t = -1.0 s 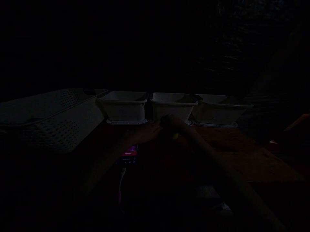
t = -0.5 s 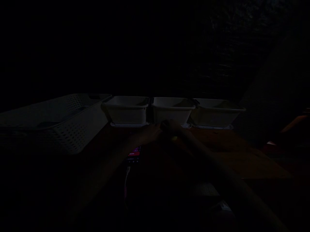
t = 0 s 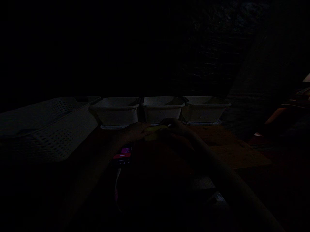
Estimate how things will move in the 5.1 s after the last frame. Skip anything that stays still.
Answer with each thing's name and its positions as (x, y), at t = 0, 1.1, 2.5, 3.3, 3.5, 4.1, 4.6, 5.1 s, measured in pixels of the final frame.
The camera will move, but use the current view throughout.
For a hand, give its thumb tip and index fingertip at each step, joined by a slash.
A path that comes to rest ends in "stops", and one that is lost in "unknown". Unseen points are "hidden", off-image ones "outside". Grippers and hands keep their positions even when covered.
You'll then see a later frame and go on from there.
small yellow cloth: (155, 133) (156, 135) (152, 138) stops
left hand: (151, 133)/(152, 130) (154, 140)/(157, 129) unknown
right hand: (162, 130)/(160, 127) (163, 136)/(159, 132) (163, 145)/(158, 134) (163, 146)/(157, 133) (164, 146)/(156, 133) (163, 145)/(157, 134) (163, 142)/(159, 131) (165, 142)/(159, 133)

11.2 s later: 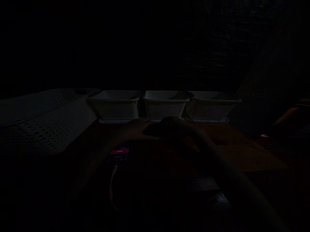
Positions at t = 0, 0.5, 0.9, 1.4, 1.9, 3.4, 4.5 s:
small yellow cloth: (153, 131) (153, 127) (153, 126) (154, 119) (155, 119) (160, 119) (159, 121)
left hand: (155, 139)/(157, 125) (157, 136)/(156, 119) (157, 137)/(157, 120) (158, 130)/(156, 107) (157, 129)/(155, 109) (155, 131)/(153, 114) (155, 132)/(154, 117)
right hand: (167, 133)/(161, 127) (160, 139)/(157, 123) (159, 139)/(157, 124) (159, 130)/(159, 113) (158, 131)/(158, 108) (160, 129)/(161, 108) (159, 131)/(160, 112)

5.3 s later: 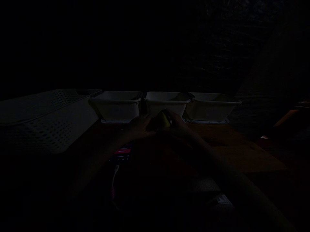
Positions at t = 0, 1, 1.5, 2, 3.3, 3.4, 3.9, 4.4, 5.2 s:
small yellow cloth: (161, 121) (161, 122) (161, 122) (160, 122) (157, 125) (157, 125) (156, 125) (156, 126) (155, 121)
left hand: (156, 132)/(156, 119) (156, 132)/(156, 120) (156, 133)/(156, 118) (157, 133)/(158, 118) (155, 125)/(156, 120) (156, 126)/(156, 120) (157, 127)/(157, 121) (157, 126)/(158, 123) (154, 124)/(155, 118)
right hand: (160, 131)/(161, 114) (160, 131)/(160, 114) (160, 133)/(160, 113) (160, 131)/(159, 112) (161, 125)/(160, 121) (161, 125)/(160, 122) (160, 126)/(159, 124) (160, 126)/(158, 125) (163, 123)/(162, 120)

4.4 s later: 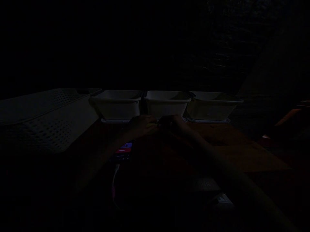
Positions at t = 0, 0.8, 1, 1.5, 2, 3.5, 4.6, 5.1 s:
left hand: (157, 126)/(159, 122) (155, 123)/(155, 117) (155, 124)/(155, 118) (154, 124)/(155, 120) (156, 125)/(156, 121) (155, 122)/(153, 121) (155, 119)/(154, 116) (158, 121)/(156, 117)
right hand: (160, 126)/(159, 124) (163, 122)/(162, 119) (162, 125)/(160, 121) (163, 125)/(161, 124) (164, 125)/(160, 124) (162, 126)/(160, 123) (159, 123)/(158, 117) (160, 121)/(160, 119)

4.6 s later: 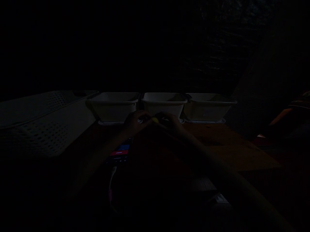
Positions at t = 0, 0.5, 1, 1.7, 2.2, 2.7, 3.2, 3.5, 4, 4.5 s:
right hand: (156, 125)/(155, 119) (157, 123)/(157, 121) (159, 118)/(159, 117) (157, 121)/(157, 116) (157, 121)/(157, 119) (159, 118)/(159, 115) (157, 123)/(156, 118) (158, 123)/(157, 119) (159, 119)/(160, 117) (157, 123)/(158, 119)

